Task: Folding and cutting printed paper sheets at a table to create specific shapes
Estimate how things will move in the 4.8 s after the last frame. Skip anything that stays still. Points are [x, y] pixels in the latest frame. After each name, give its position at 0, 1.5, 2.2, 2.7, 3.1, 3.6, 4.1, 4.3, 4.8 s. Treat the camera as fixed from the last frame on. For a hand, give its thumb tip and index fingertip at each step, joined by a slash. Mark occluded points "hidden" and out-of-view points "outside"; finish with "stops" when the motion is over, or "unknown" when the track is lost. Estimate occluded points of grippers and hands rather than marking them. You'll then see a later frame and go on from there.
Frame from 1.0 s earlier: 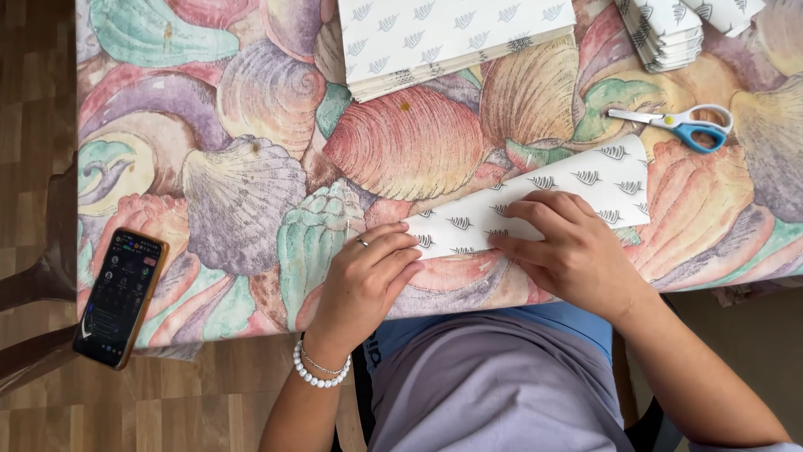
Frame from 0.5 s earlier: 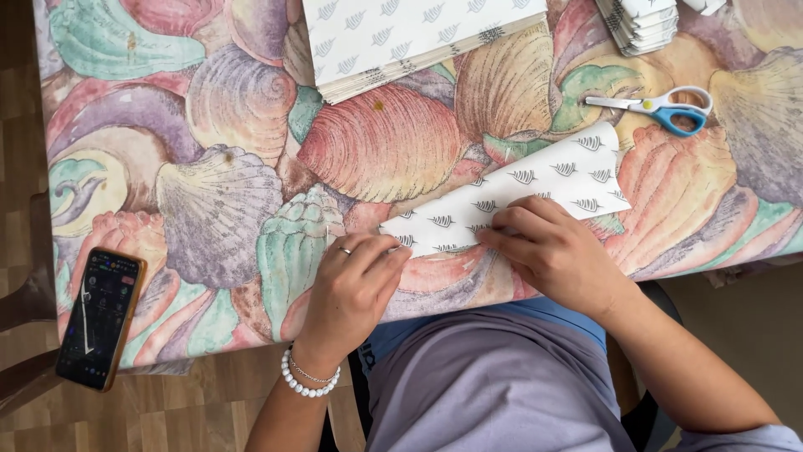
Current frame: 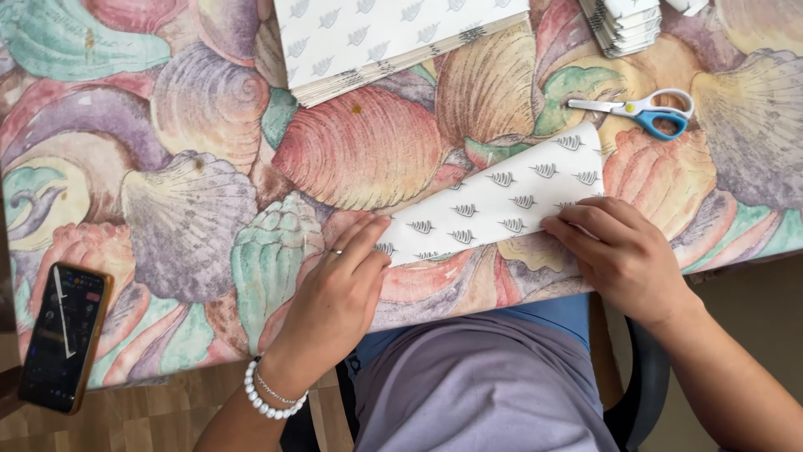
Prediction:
folded white leaf-print paper sheet: [492, 201] [513, 199] [504, 200] [505, 188] [483, 201] [491, 201] [490, 201] [487, 197] [490, 194]
left hand: [385, 269]/[390, 262] [391, 273]/[387, 275] [392, 270]/[387, 273] [385, 270]/[382, 276] [386, 272]/[385, 270] [392, 277]/[404, 258] [403, 269]/[420, 264] [405, 271]/[420, 264] [396, 277]/[413, 268]
right hand: [571, 234]/[548, 219] [498, 263]/[480, 248] [487, 251]/[480, 243] [439, 264]/[409, 213] [527, 190]/[507, 153] [546, 234]/[524, 236] [577, 224]/[551, 233] [592, 219]/[568, 222] [587, 222]/[567, 215]

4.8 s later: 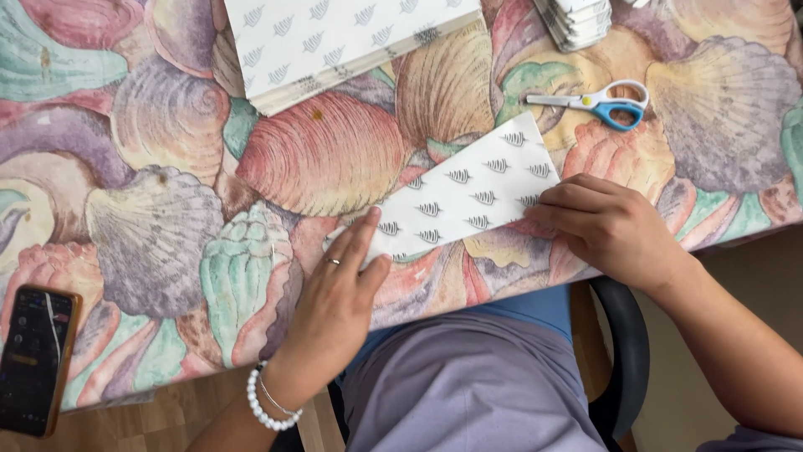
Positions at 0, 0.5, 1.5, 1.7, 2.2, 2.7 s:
folded white leaf-print paper sheet: [454, 195] [479, 172] [451, 197] [447, 197] [443, 203] [439, 198]
left hand: [366, 281]/[383, 272] [384, 270]/[388, 253] [382, 268]/[388, 253] [367, 277]/[413, 245] [441, 313]/[417, 254] [398, 262]/[400, 264]
right hand: [550, 217]/[531, 211] [406, 239]/[386, 191] [550, 221]/[519, 217] [540, 233]/[495, 220] [531, 239]/[482, 224] [426, 273]/[405, 202]

